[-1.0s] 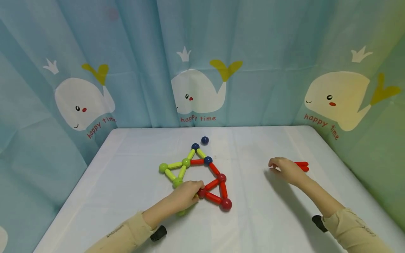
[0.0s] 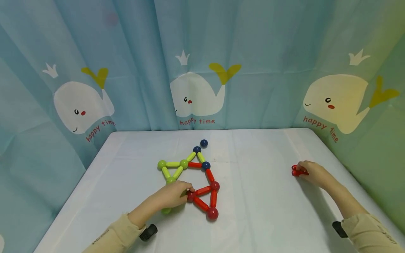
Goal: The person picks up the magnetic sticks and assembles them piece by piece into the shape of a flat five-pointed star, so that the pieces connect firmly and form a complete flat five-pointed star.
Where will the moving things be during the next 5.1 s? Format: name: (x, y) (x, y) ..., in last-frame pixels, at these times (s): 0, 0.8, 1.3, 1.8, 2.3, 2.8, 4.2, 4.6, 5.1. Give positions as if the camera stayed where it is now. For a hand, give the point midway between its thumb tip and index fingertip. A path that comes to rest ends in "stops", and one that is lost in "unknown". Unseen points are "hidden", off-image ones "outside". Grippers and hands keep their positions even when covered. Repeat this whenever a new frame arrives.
red magnetic stick: (299, 173) (294, 172) (274, 169) (256, 171) (237, 176) (223, 180) (220, 189) stops
left hand: (198, 196) (208, 195) (218, 187) (223, 187) (223, 188) (224, 188) (220, 194) (217, 197) (217, 196)
right hand: (307, 175) (300, 174) (281, 171) (261, 173) (243, 178) (231, 181) (289, 165) (299, 167) (302, 170)

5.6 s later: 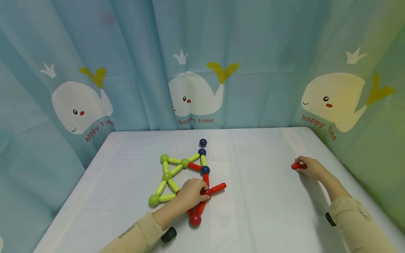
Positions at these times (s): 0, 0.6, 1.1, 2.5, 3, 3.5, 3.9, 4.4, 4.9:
red magnetic stick: (299, 166) (289, 164) (264, 161) (216, 168) (215, 170) stops
right hand: (304, 168) (295, 166) (269, 162) (223, 171) (222, 171) (223, 161) (215, 147) (210, 142) (211, 144)

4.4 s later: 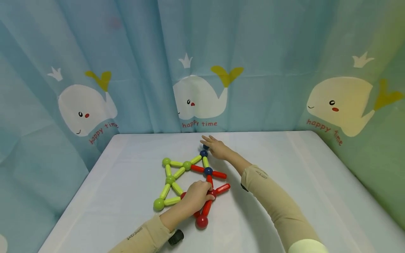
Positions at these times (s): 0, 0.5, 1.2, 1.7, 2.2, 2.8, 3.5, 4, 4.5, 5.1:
magnetic stick and ball star assembly: (189, 185) (189, 185) (189, 185) (191, 183) (192, 181) (192, 181) (192, 181) (194, 181) (209, 178) (215, 174)
red magnetic stick: (223, 188) (223, 188) (223, 188) (224, 186) (225, 182) (224, 182) (224, 182) (225, 180) (237, 174) (241, 170)
red magnetic stick: (220, 175) (220, 175) (220, 175) (220, 172) (220, 169) (220, 170) (220, 170) (222, 169) (231, 164) (235, 161)
blue magnetic ball: (206, 146) (206, 147) (218, 149) (228, 153) (233, 168) (231, 171) (231, 172) (232, 171) (243, 165) (246, 162)
left hand: (221, 197) (221, 196) (221, 196) (223, 193) (224, 190) (224, 190) (224, 190) (223, 187) (204, 184) (203, 176)
right hand: (213, 145) (214, 147) (224, 150) (232, 156) (238, 168) (237, 172) (236, 176) (237, 174) (246, 165) (247, 163)

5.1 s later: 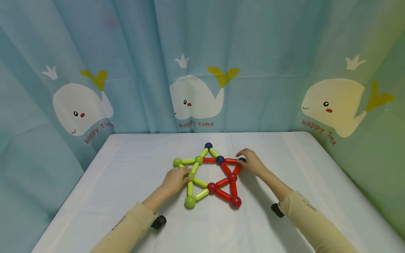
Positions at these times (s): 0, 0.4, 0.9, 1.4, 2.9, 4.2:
right hand: (243, 163) (236, 179) (234, 177) (229, 184) (239, 173) unknown

